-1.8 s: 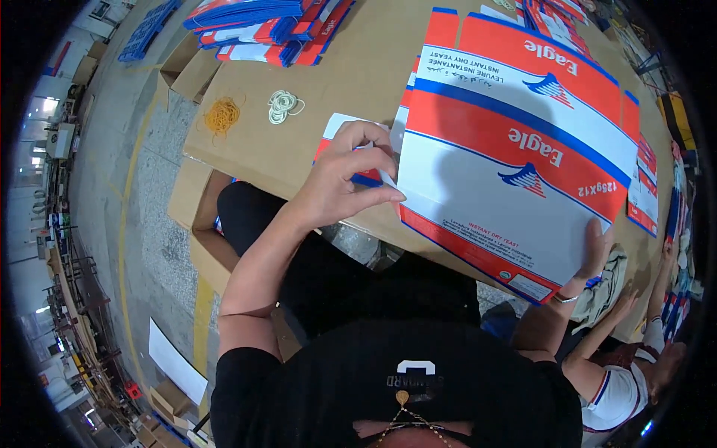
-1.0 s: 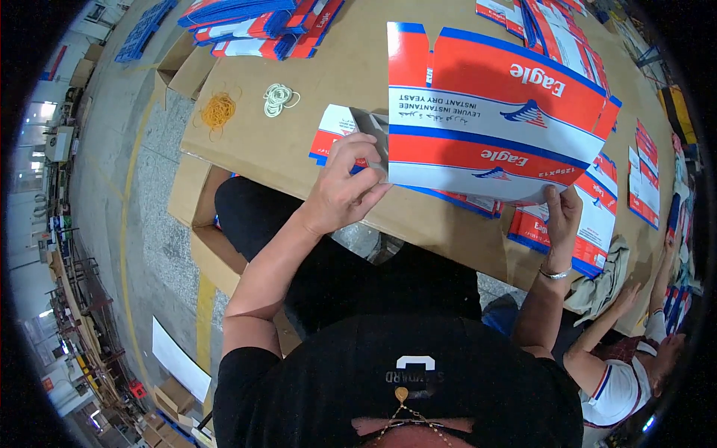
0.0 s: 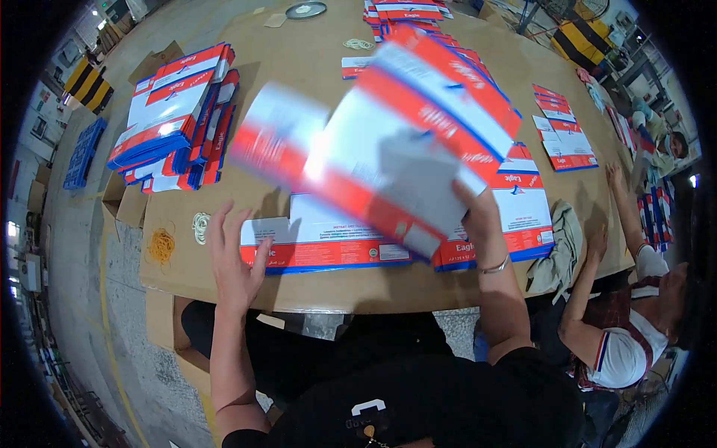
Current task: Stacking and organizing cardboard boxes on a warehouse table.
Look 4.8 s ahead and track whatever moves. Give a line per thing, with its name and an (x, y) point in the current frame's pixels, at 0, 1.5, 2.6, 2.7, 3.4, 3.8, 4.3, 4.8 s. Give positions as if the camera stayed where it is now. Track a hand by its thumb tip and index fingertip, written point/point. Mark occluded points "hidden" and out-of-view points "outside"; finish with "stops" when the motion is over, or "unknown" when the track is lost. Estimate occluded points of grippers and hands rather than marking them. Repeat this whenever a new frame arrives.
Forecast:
flat red, white and blue Eagle carton: (403, 151) (498, 210) (472, 235) (472, 235) (472, 235) hidden hidden hidden
flat red, white and blue Eagle carton: (330, 237) (330, 237) (322, 214) (329, 204) (334, 209) (496, 202) (503, 208) (503, 208)
flat red, white and blue Eagle carton: hidden hidden (247, 244) (247, 244) (247, 244) (247, 244) (247, 244) (320, 199)
left hand: (264, 242)/(247, 212) (273, 279)/(267, 215) (279, 273)/(260, 265) (281, 275)/(263, 269) (284, 271)/(272, 260) (290, 278)/(278, 226) (279, 270)/(264, 217) (261, 275)/(242, 238)
right hand: (453, 184)/(452, 164) (532, 184)/(544, 166) (437, 229)/(431, 209) (444, 240)/(440, 214) (443, 221)/(437, 202) (545, 195)/(543, 182) (458, 212)/(464, 184) (388, 219)/(384, 202)

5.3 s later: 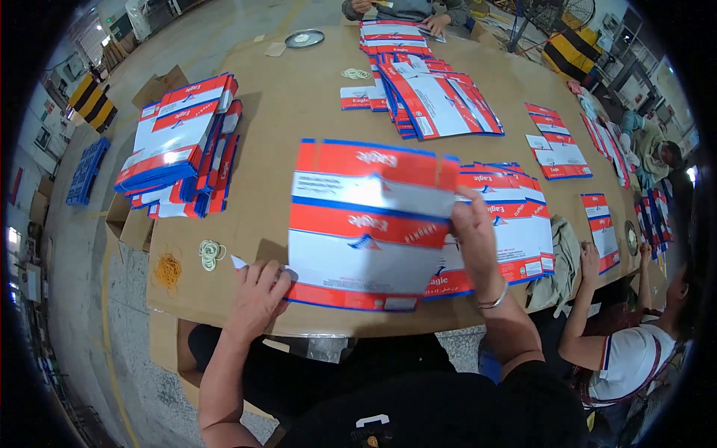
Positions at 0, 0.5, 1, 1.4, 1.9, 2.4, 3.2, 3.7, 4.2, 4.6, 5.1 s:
flat red, white and blue Eagle carton: (367, 230) (380, 221) (421, 115) (411, 113) (426, 92) (426, 95) (436, 96) stops
small stack of flat Eagle cartons: (504, 230) (504, 230) (504, 230) (504, 230) (504, 230) (504, 230) (487, 226) (475, 230) (479, 192) (453, 214) (467, 242)
left hand: (282, 304)/(285, 275) (287, 291)/(302, 257) (312, 285)/(303, 260) (309, 283)/(299, 261) (310, 282)/(301, 259) (302, 284)/(296, 264) (430, 278)/(434, 235) (426, 295)/(421, 253) (363, 251)/(341, 213) (342, 257)/(325, 234) (417, 258)/(408, 252)
right hand: (448, 213)/(447, 191) (436, 232)/(433, 211) (467, 118)/(461, 120) (433, 136)/(432, 139) (447, 120)/(443, 120) (412, 120)/(409, 124) (524, 210)/(539, 220) (512, 215)/(512, 221) (514, 234)/(528, 210) (465, 259)/(470, 239) (523, 249)/(516, 253)

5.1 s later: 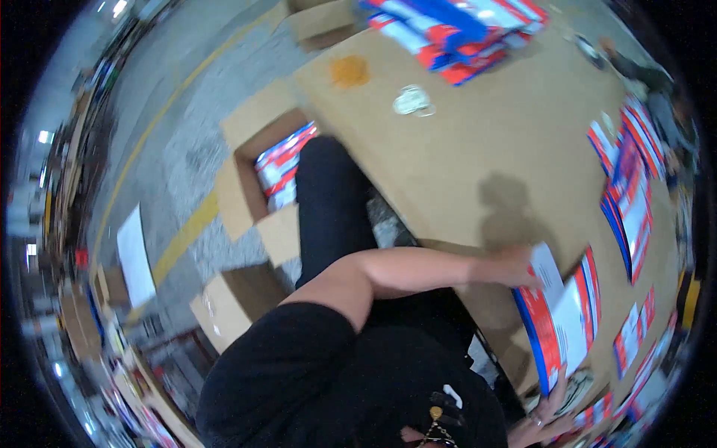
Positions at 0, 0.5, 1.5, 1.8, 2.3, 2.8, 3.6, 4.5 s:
small stack of flat Eagle cartons: (566, 319) (572, 332) (585, 330) stops
left hand: (543, 290)/(536, 277) (469, 213)/(483, 181) (455, 215)/(474, 187) (428, 119)/(412, 82) (406, 89)/(416, 80) (417, 82)/(415, 65) (418, 135)/(426, 108) (309, 195)/(305, 183)
right hand: (567, 366)/(558, 361) (567, 375)/(571, 375) (537, 344)/(562, 324) (514, 330)/(543, 309) (468, 309)/(486, 284) (530, 313)/(567, 289) (555, 305)/(592, 280) (399, 174)/(394, 148)

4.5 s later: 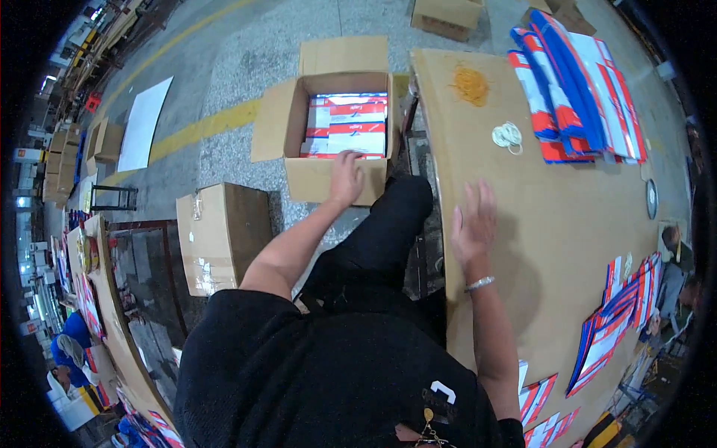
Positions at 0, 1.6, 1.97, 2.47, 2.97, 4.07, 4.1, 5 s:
thick bundle of flat Eagle cartons: (353, 127) (354, 139) (347, 134) (325, 107) (295, 103) (520, 305) (524, 304) (529, 311)
left hand: (357, 169)/(360, 156) (380, 169)/(382, 171) (381, 167)/(384, 167) (342, 139)/(343, 136) (181, 96)/(187, 77) (470, 312)/(470, 314) (467, 324)/(468, 326) (493, 243)/(507, 238)
right hand: (458, 210)/(469, 187) (463, 240)/(475, 212) (461, 237)/(473, 212) (459, 231)/(468, 201) (456, 216)/(474, 191) (496, 344)/(497, 332) (503, 347)/(504, 334) (478, 331)/(511, 319)

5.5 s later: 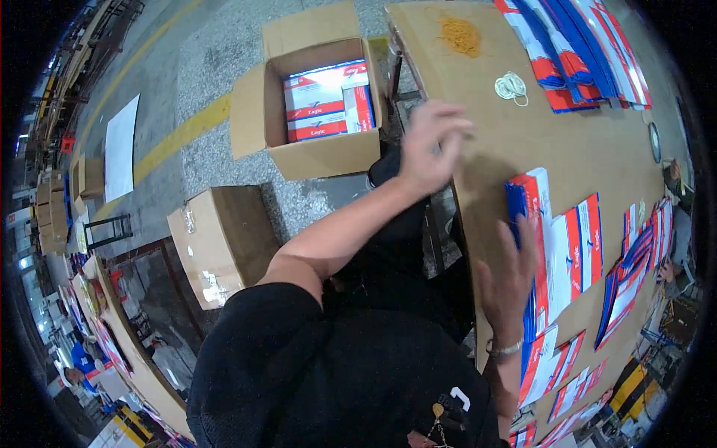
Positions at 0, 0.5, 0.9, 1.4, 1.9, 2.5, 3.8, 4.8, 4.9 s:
thick bundle of flat Eagle cartons: (319, 95) (319, 95) (319, 95) (331, 98) (321, 88) (251, 151) (632, 361) (602, 324) (599, 325)
left hand: (457, 131)/(467, 127) (345, 138)/(347, 132) (350, 127)/(352, 121) (347, 114)/(349, 111) (330, 87)/(327, 89) (198, 103)/(194, 79) (602, 233)/(654, 248) (562, 246)/(565, 249) (559, 254)/(563, 258)
right hand: (478, 263)/(504, 224) (450, 159)/(459, 116) (461, 182)/(469, 131) (457, 181)/(470, 133) (447, 170)/(456, 131) (464, 106)/(446, 84) (613, 317)/(624, 312) (561, 310)/(566, 308) (546, 312)/(563, 308)

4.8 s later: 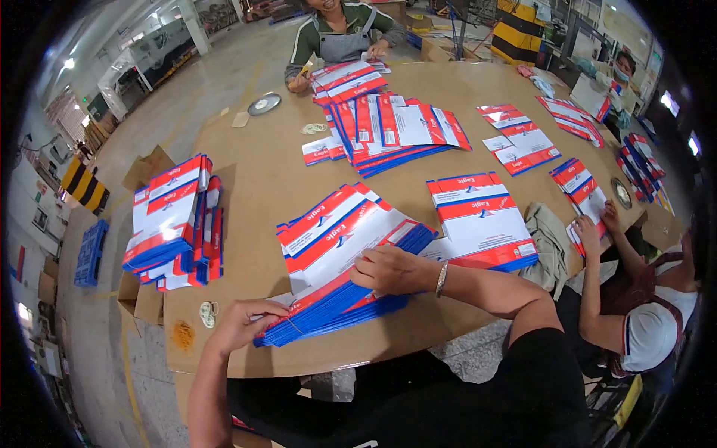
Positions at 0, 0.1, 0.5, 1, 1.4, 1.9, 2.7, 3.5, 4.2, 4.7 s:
thick bundle of flat Eagle cartons: (353, 305) (353, 305) (353, 305) (353, 305) (353, 305) (353, 305) (353, 305) (353, 305) (357, 318) (347, 323)
thick bundle of flat Eagle cartons: (347, 255) (353, 255) (350, 255) (327, 260) (319, 272) (319, 271) (332, 258) (331, 268) (326, 277) (319, 282)
orange rubber band: (291, 323) (291, 323) (303, 310) (270, 320) (215, 333) (171, 339) hidden hidden hidden hidden
left hand: (282, 322)/(288, 314) (292, 320)/(297, 313) (291, 295)/(292, 297) (276, 305)/(273, 308) (226, 314)/(232, 319) (167, 333)/(169, 337) (187, 327)/(184, 327) (267, 317)/(262, 301) (261, 320)/(257, 310) (244, 318)/(244, 311)
right hand: (368, 281)/(364, 276) (381, 287)/(370, 275) (388, 282)/(374, 262) (392, 272)/(374, 259) (387, 274)/(366, 252) (378, 298)/(359, 276) (367, 306)/(351, 283) (364, 304)/(348, 283) (388, 259)/(392, 238) (382, 272)/(387, 249)

